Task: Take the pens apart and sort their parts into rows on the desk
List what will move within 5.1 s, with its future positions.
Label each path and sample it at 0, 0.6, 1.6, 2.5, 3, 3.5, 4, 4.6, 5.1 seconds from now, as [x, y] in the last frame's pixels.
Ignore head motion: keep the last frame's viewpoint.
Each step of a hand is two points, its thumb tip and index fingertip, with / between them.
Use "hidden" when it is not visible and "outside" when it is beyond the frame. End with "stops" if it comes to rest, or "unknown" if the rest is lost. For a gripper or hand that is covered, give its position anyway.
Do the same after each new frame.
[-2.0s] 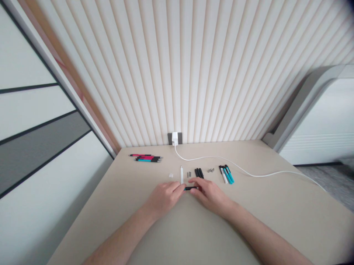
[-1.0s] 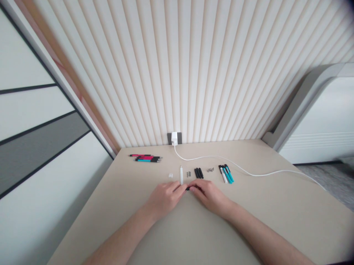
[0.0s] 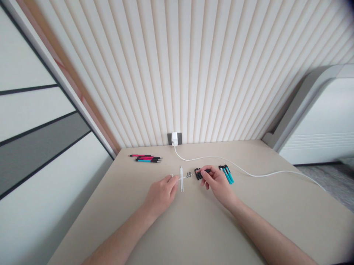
turquoise pen barrel: hidden hidden [182, 196] [172, 188] [174, 194] [174, 194] [175, 194] [179, 193] [179, 192]
black pen grip: [204, 172] [201, 182] [204, 187] [200, 192] [201, 191] [202, 190] [202, 189] hidden hidden
white ink refill: [183, 178] [189, 183] [191, 184] [177, 179] [178, 180] [179, 180] [179, 178] stops
left hand: [175, 183]/[178, 184] [183, 188]/[182, 194] [182, 194]/[181, 200] [177, 188]/[173, 190] [177, 192]/[176, 190] [178, 192]/[177, 191] [181, 193]/[181, 182] [182, 192]/[185, 188] [183, 192]/[186, 185]
right hand: [202, 171]/[201, 172] [193, 181]/[189, 183] [200, 173]/[196, 178] [194, 189]/[199, 195] [194, 190]/[195, 189] [196, 187]/[193, 187] [198, 186]/[195, 188] [196, 183]/[195, 185] [197, 182]/[196, 185]

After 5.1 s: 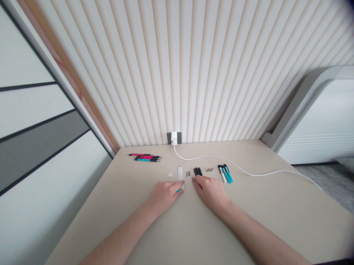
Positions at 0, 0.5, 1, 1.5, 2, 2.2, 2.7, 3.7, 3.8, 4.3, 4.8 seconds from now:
black pen grip: hidden hidden hidden hidden [201, 180] [200, 180] [190, 184] [190, 184] [190, 184] [190, 183] [206, 168]
left hand: [182, 191]/[185, 184] [182, 191]/[186, 188] [182, 192]/[186, 186] [181, 190]/[185, 186] [181, 191]/[186, 185] [182, 191]/[186, 184] [183, 191]/[183, 193] [182, 190]/[183, 190] [182, 190]/[183, 190] [185, 192]/[183, 194] [185, 192]/[185, 192]
right hand: [197, 181]/[196, 184] [194, 181]/[194, 183] [194, 177]/[193, 178] [194, 176]/[194, 179] [199, 168]/[193, 168] [200, 172]/[194, 165] [188, 184]/[190, 178] [191, 186]/[187, 184] [191, 187]/[187, 185] [189, 185]/[185, 182] [204, 171]/[204, 160]

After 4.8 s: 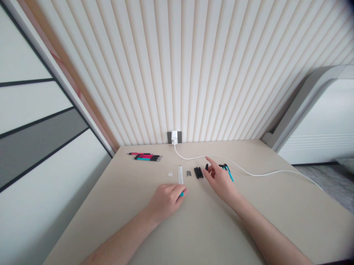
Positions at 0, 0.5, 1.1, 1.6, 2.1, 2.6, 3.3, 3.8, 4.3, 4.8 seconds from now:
turquoise pen barrel: [182, 194] [182, 196] [182, 194] [182, 189] [181, 182] [181, 181] [182, 189] [189, 180] [189, 181] [205, 174]
black pen grip: [207, 168] [206, 172] [204, 174] [203, 171] stops
left hand: [185, 192]/[185, 192] [185, 192]/[185, 193] [185, 192]/[185, 193] [183, 189]/[185, 187] [181, 187]/[186, 173] [180, 185]/[186, 172] [181, 194]/[187, 188] [181, 189]/[188, 180] [185, 189]/[190, 181] [184, 188]/[186, 183]
right hand: [204, 171]/[205, 159] [205, 175]/[205, 173] [208, 181]/[210, 183] [208, 178]/[209, 180] [207, 178]/[207, 178] [207, 177]/[208, 178] [191, 190]/[185, 179] [198, 175]/[198, 173] [195, 177]/[194, 173] [208, 164]/[205, 162]

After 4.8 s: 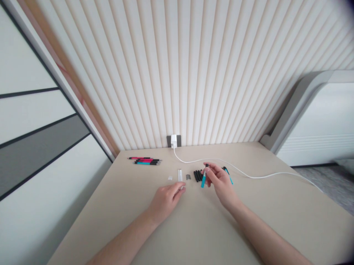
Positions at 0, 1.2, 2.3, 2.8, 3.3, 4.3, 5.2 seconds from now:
turquoise pen barrel: [204, 177] [232, 174] [231, 175] hidden hidden hidden hidden
right hand: [206, 167]/[204, 165] [233, 175]/[230, 170] [226, 175]/[224, 170] [222, 179]/[221, 178] [222, 179]/[221, 176] [223, 179]/[220, 177] [223, 177]/[219, 173]

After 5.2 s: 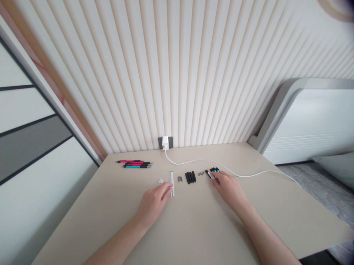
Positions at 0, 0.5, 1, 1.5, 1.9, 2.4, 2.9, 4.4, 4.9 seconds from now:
left hand: [170, 190]/[173, 189] [155, 179]/[155, 179] [157, 179]/[157, 182] [157, 180]/[159, 180] [157, 181]/[160, 180] [159, 182]/[161, 182] stops
right hand: [215, 178]/[211, 174] [215, 178]/[213, 178] [215, 178]/[213, 175] [215, 179]/[213, 176] [215, 179]/[213, 176] [215, 178]/[215, 174] [215, 178]/[216, 172] [221, 176]/[218, 177] [221, 178]/[217, 176]

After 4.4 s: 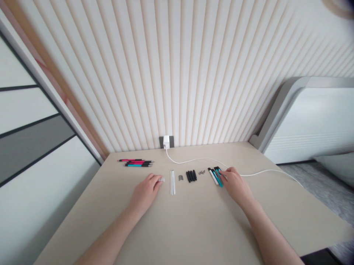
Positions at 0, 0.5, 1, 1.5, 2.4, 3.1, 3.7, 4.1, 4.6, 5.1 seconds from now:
left hand: [161, 181]/[162, 180] [160, 181]/[162, 180] [161, 181]/[163, 180] [162, 182]/[163, 180] [162, 182]/[163, 179] [162, 182]/[163, 179] [162, 182]/[163, 180] [162, 182]/[163, 179] [139, 172]/[145, 163] [141, 172]/[144, 170]
right hand: [222, 175]/[219, 177] [221, 177]/[217, 175] [220, 175]/[216, 171] [213, 177]/[212, 170] [213, 177]/[212, 171] [212, 178]/[212, 171] [221, 176]/[216, 174] [218, 176]/[214, 175] [213, 175]/[209, 169] [212, 174]/[207, 171]

